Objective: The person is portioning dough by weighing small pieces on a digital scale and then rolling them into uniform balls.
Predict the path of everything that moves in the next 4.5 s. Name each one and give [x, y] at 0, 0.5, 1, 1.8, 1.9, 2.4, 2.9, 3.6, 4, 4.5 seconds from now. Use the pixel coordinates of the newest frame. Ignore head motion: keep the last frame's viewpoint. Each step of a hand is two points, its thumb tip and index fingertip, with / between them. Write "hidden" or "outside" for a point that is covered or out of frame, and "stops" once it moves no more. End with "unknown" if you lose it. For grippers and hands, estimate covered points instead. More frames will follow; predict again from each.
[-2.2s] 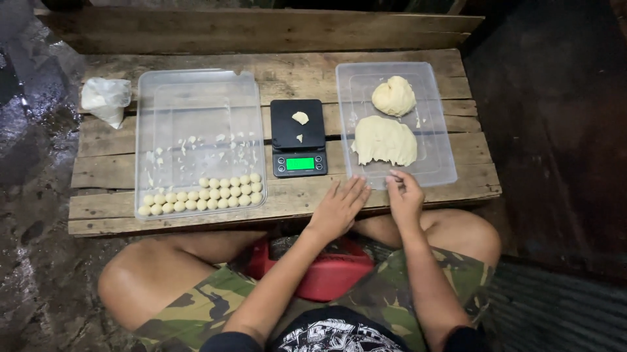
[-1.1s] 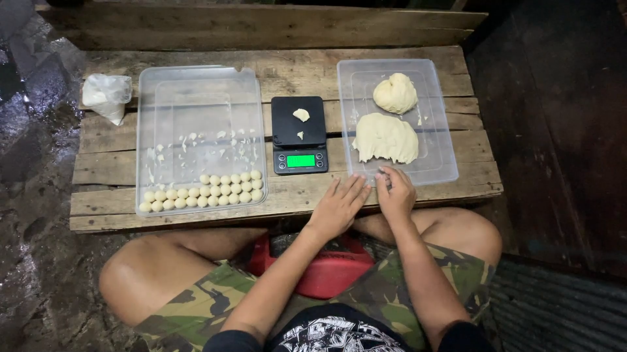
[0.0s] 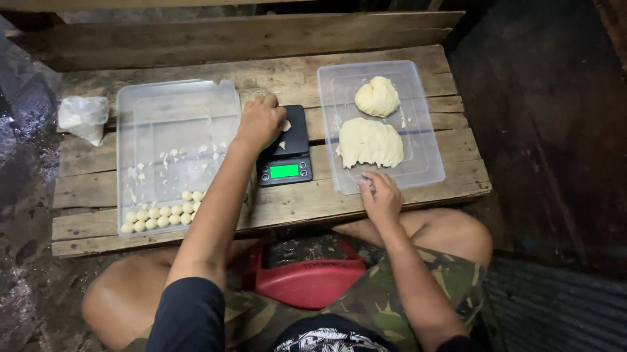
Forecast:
small pale dough portion: [286, 125] [285, 122] [283, 138] [279, 144] [279, 144] [279, 144] [279, 144] [279, 144] [276, 144] [282, 135]
left hand: [281, 122]/[279, 117] [284, 125]/[279, 116] [281, 137]/[279, 131] [271, 149]/[269, 146] [277, 168]/[273, 172] [309, 262]/[301, 263] [302, 262]/[297, 248] [304, 263]/[302, 247] stops
right hand: [362, 181]/[364, 175] [362, 182]/[363, 175] [362, 182]/[362, 176] [362, 181]/[362, 176] [361, 182]/[362, 176] [359, 182]/[361, 178] [354, 178]/[356, 173] [300, 148]/[298, 143] [274, 139]/[280, 131] [277, 139]/[283, 131]

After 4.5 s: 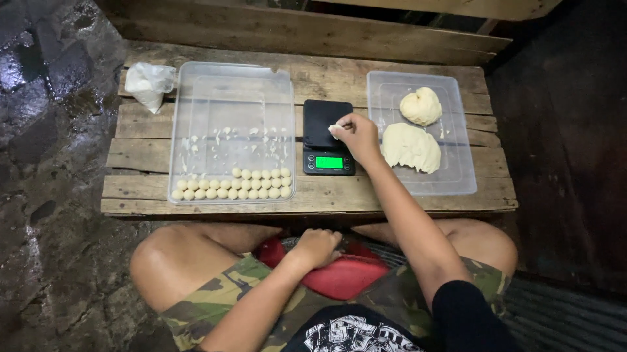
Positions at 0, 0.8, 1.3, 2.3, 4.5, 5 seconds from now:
small pale dough portion: [335, 129] [342, 212] [334, 212] hidden hidden hidden
left hand: [342, 250]/[338, 235] [343, 211]/[343, 203] [339, 213]/[338, 210] [361, 261]/[378, 220] [362, 241]/[363, 218] [336, 278]/[327, 243]
right hand: [331, 132]/[337, 125] [350, 213]/[346, 200] [358, 212]/[359, 210] [366, 241]/[389, 217] [358, 262]/[374, 220] [335, 272]/[349, 232]

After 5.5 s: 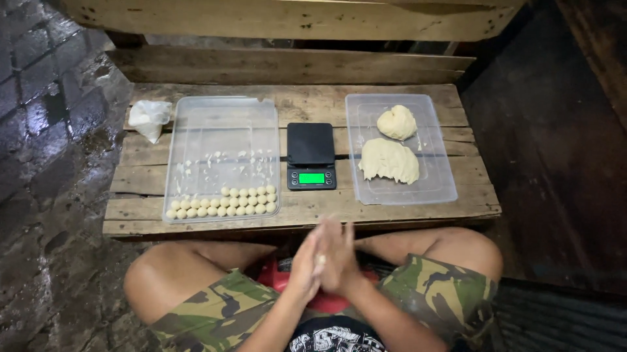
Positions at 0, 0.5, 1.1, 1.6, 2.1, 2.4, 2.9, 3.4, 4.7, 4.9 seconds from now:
small pale dough portion: [321, 260] [294, 234] hidden hidden hidden hidden [216, 195] stops
left hand: [317, 240]/[330, 228] [298, 235]/[297, 223] [215, 184]/[212, 186] [210, 190]/[212, 183] [221, 202]/[227, 189] [235, 202]/[233, 190] [321, 239]/[313, 238] [374, 210]/[367, 209] stops
right hand: [315, 270]/[323, 228] [343, 247]/[353, 210] [335, 233]/[340, 207] [335, 231]/[340, 207] [328, 228]/[337, 207] [334, 223]/[342, 203] [381, 191]/[384, 177] [367, 173]/[368, 170] [378, 182]/[377, 176] [382, 184]/[381, 177]

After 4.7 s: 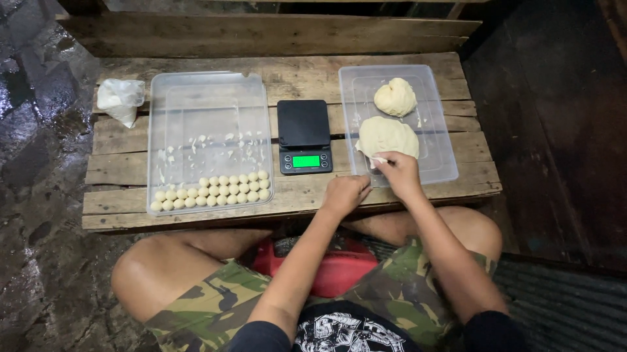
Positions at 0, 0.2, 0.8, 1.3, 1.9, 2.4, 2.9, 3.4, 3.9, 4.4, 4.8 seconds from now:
small pale dough portion: [378, 160] [381, 165] [347, 190] [322, 199] [305, 116] [302, 123] stops
left hand: [370, 188]/[361, 190] [370, 187]/[362, 190] [342, 194]/[340, 177] [322, 194]/[324, 193] [303, 127]/[305, 114] [300, 129]/[298, 130] [302, 130]/[292, 137] [348, 261]/[342, 265] [338, 244]/[338, 246] [337, 249]/[333, 252] [334, 250]/[331, 248]
right hand: [376, 162]/[375, 156] [381, 165]/[380, 157] [378, 183]/[367, 165] [358, 196]/[341, 186] [356, 193]/[347, 184] [354, 194]/[344, 193] [363, 187]/[364, 183] [373, 149]/[370, 148] [374, 156]/[374, 156] [332, 145]/[336, 132] [302, 131]/[306, 127]

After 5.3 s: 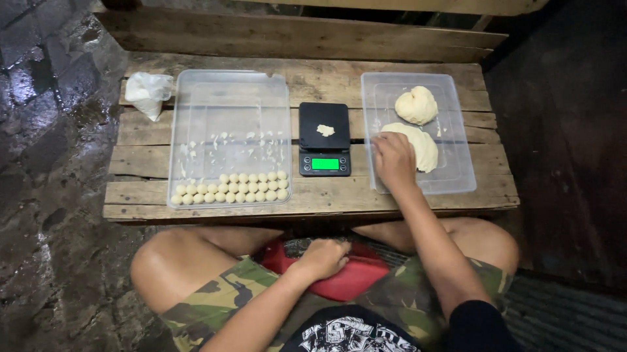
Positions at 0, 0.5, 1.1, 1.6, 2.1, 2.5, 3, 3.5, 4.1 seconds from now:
right hand: [375, 144]/[373, 141] [384, 158]/[385, 153] [389, 158]/[389, 159] [355, 140]/[356, 137] [325, 129]/[326, 129] [359, 130]/[362, 131] [418, 183]/[418, 171] [400, 178]/[404, 167] [393, 177]/[402, 165]

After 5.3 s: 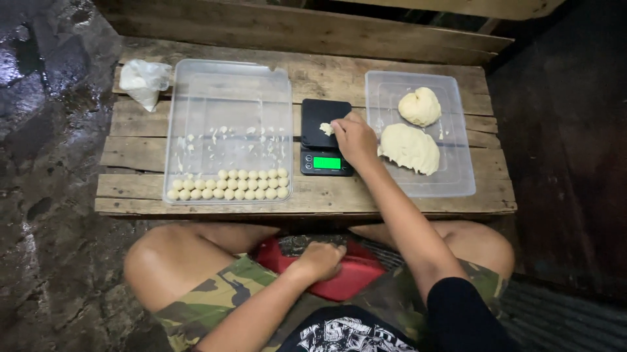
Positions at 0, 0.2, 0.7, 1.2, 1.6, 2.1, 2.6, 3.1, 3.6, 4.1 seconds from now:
right hand: [335, 125]/[333, 124] [326, 129]/[330, 129] [399, 159]/[402, 154] [412, 173]/[423, 166] [385, 162]/[391, 153] [389, 157]/[394, 158] [391, 152]/[389, 152] [330, 126]/[332, 128] [383, 144]/[386, 143] [426, 172]/[420, 166]

